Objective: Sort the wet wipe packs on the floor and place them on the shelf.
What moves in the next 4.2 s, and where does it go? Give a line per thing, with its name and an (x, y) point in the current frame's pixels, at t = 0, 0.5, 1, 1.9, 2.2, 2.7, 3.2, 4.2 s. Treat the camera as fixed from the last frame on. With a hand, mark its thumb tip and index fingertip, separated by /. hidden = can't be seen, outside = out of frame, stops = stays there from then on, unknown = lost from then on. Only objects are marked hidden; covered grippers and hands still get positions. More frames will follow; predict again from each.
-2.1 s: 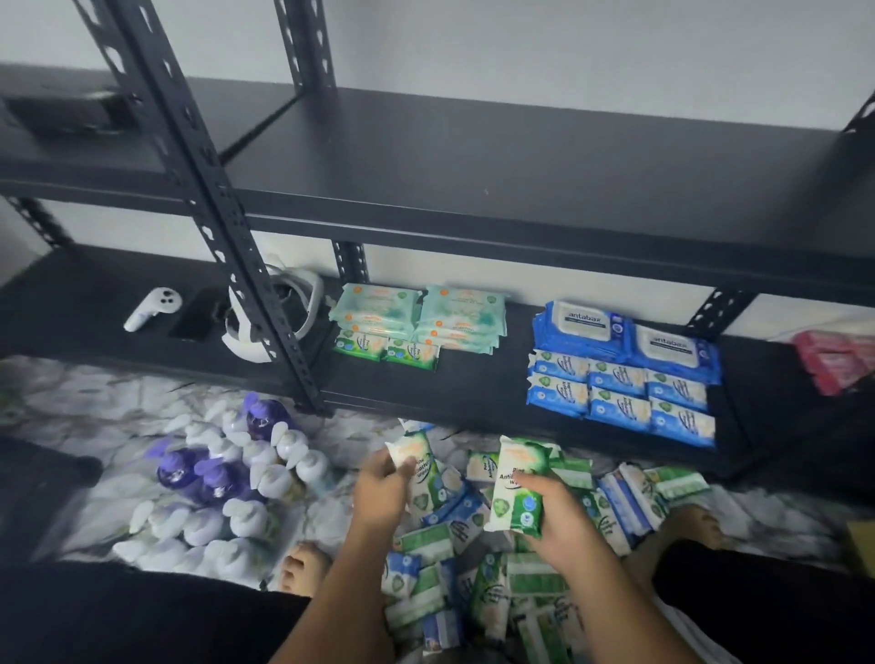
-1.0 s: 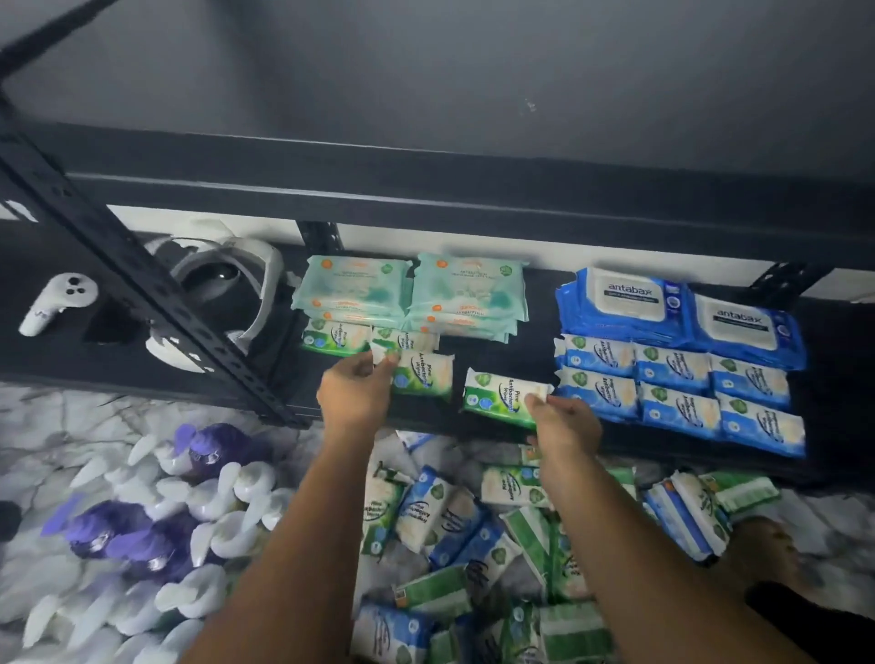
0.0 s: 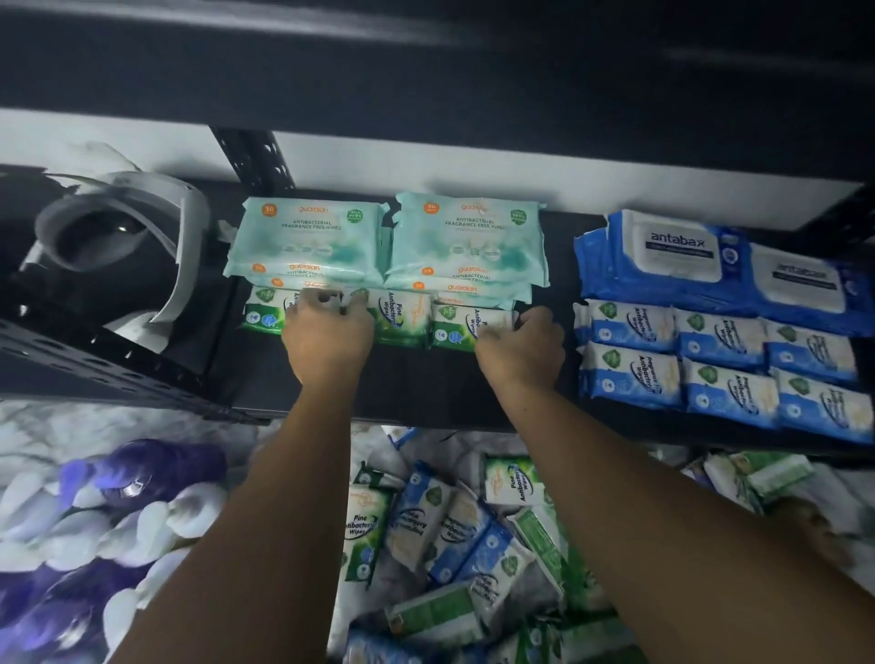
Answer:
green wet wipe pack: (517, 481) (517, 481) (517, 481) (528, 487) (503, 507) (466, 571) (449, 529) (303, 302)
green wet wipe pack: hidden hidden (608, 571) (602, 544) (637, 555) (645, 635) (587, 545) (485, 327)
left hand: (353, 295)/(329, 299) (430, 521)/(420, 505) (502, 597)/(479, 538) (534, 520)/(505, 466) (511, 554)/(490, 504) (466, 585)/(451, 574) (462, 577)/(420, 520) (267, 300)/(257, 281)
right hand: (485, 330)/(515, 323) (608, 534)/(617, 540) (644, 584)/(650, 569) (574, 564)/(605, 556) (605, 564)/(644, 538) (658, 613)/(703, 570) (617, 532)/(635, 524) (515, 322)/(533, 323)

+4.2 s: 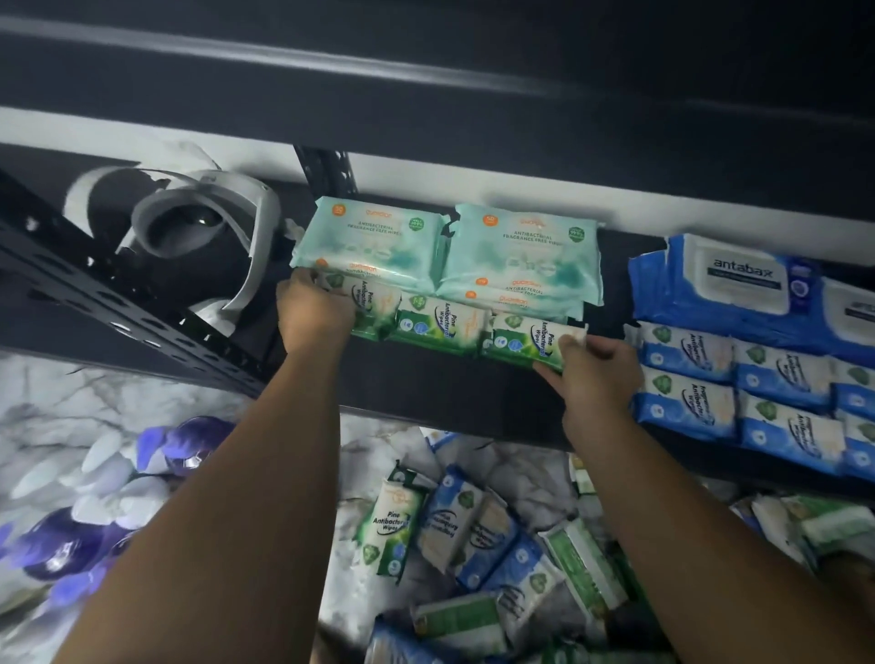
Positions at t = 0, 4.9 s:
green wet wipe pack: (392, 526) (412, 511)
left hand: (328, 298)/(320, 280) (442, 492)/(386, 447)

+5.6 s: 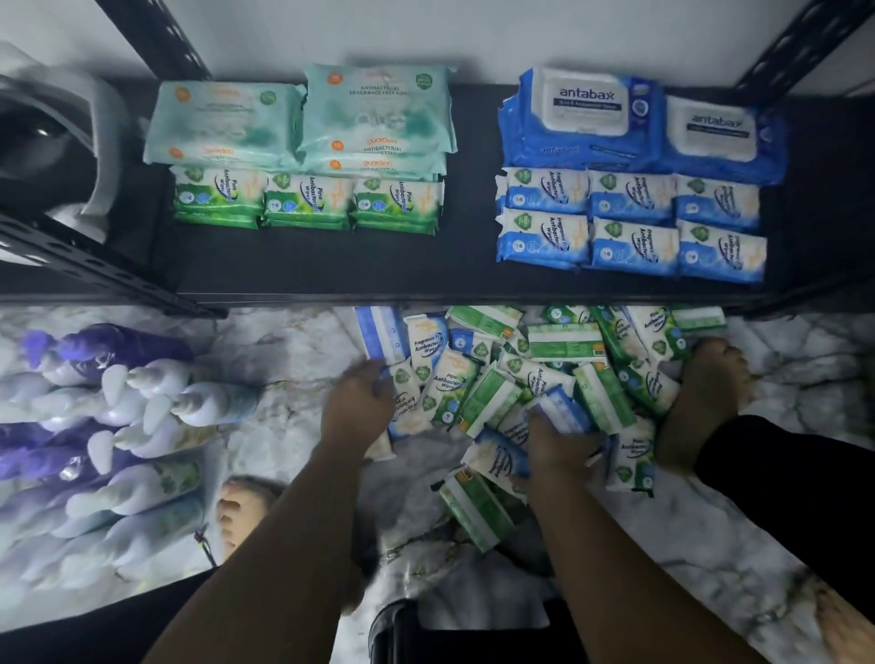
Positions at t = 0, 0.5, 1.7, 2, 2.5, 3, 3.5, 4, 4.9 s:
green wet wipe pack: (448, 386) (448, 386) (451, 386) (349, 386) (255, 372) (263, 333) (258, 347) (257, 341) (278, 341)
green wet wipe pack: hidden (503, 408) (533, 377) (514, 387) (382, 371) (342, 353) (329, 387) (338, 373) (315, 346)
green wet wipe pack: (375, 435) hidden (401, 447) stops
blue wet wipe pack: (381, 334) (378, 354) stops
left hand: (385, 376)/(385, 362) (439, 413)/(405, 378) (475, 417)/(431, 374) (388, 420)/(346, 388) (278, 394)/(233, 322) (268, 358)/(253, 308) (273, 370)/(251, 315) (269, 367)/(251, 316) (252, 351)/(258, 308)

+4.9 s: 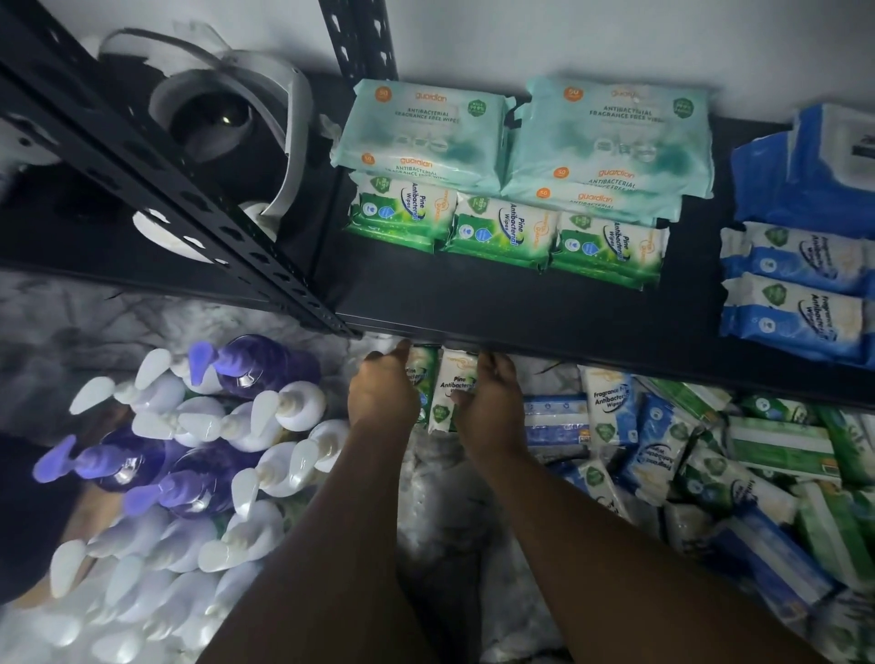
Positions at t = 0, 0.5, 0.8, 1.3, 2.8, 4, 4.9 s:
green wet wipe pack: (552, 537) (552, 537) (552, 537) hidden (627, 605) (427, 402) (409, 372)
green wet wipe pack: hidden (831, 536) (831, 536) (828, 521) (770, 629) (535, 450) (456, 390)
left hand: (394, 387)/(404, 338) (463, 446)/(440, 398) (584, 523)/(568, 483) (600, 535)/(549, 516) outside/(598, 551) (407, 419)/(421, 358) (392, 387)/(392, 361)
right hand: (457, 392)/(485, 348) (594, 477)/(589, 459) (789, 584)/(782, 563) (820, 575)/(846, 548) outside/(781, 596) (530, 464)/(571, 436) (460, 394)/(486, 360)

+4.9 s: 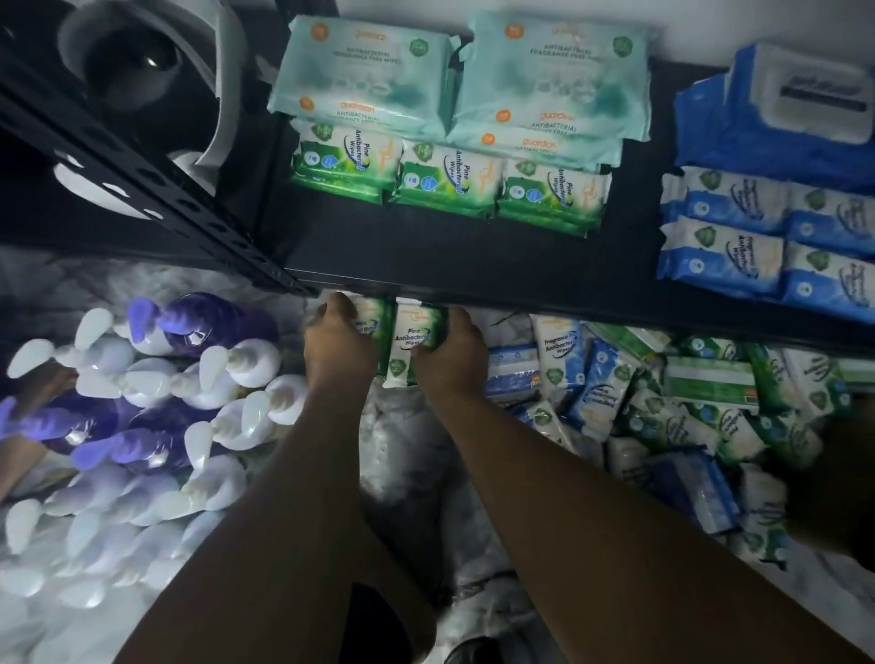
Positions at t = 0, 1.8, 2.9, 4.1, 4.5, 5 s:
green wet wipe pack: hidden hidden (592, 472) (370, 421) (366, 421) (365, 427)
green wet wipe pack: (762, 518) (772, 493) (754, 524) (416, 431) (411, 430) (411, 427)
left hand: (350, 341)/(349, 316) (655, 441)/(679, 399) (597, 506)/(596, 461) (356, 432)/(358, 389) (361, 435)/(354, 385) (478, 462)/(459, 430)
right hand: (418, 346)/(443, 312) (790, 505)/(770, 520) (781, 538)/(842, 476) (415, 432)/(422, 393) (414, 427)/(432, 395) (653, 468)/(665, 477)

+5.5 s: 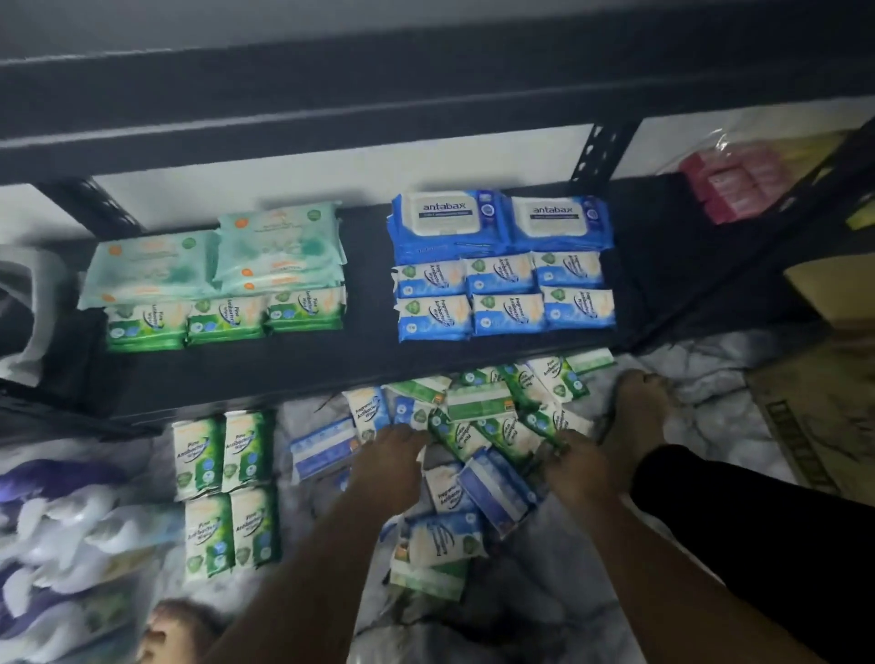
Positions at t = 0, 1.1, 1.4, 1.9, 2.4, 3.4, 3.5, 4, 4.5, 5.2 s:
green wet wipe pack: (461, 435) (465, 450) (431, 468) (343, 520) (310, 559) (197, 542) (198, 535) (204, 529) (200, 544) (200, 544)
green wet wipe pack: (513, 437) (525, 457) (527, 461) (455, 512) (394, 552) (251, 533) stops
blue wet wipe pack: (324, 449) (324, 449) (324, 449) (324, 449) (324, 449) (324, 449) (324, 449) (324, 449) (324, 449) (336, 487)
left hand: (413, 463)/(426, 432) (447, 468)/(448, 429) (442, 506)/(419, 455) (348, 551)/(333, 478) (304, 592)/(299, 509) (204, 560)/(177, 513) (201, 558)/(183, 508) (205, 568)/(179, 526) (333, 480)/(315, 447) (430, 476)/(409, 427)
right hand: (551, 451)/(549, 450) (543, 478)/(542, 465) (546, 481)/(537, 455) (475, 486)/(487, 470) (389, 559)/(396, 513) (244, 524)/(252, 509) (252, 521)/(256, 507) (253, 511)/(270, 498) (443, 473)/(439, 478) (474, 449)/(478, 415)

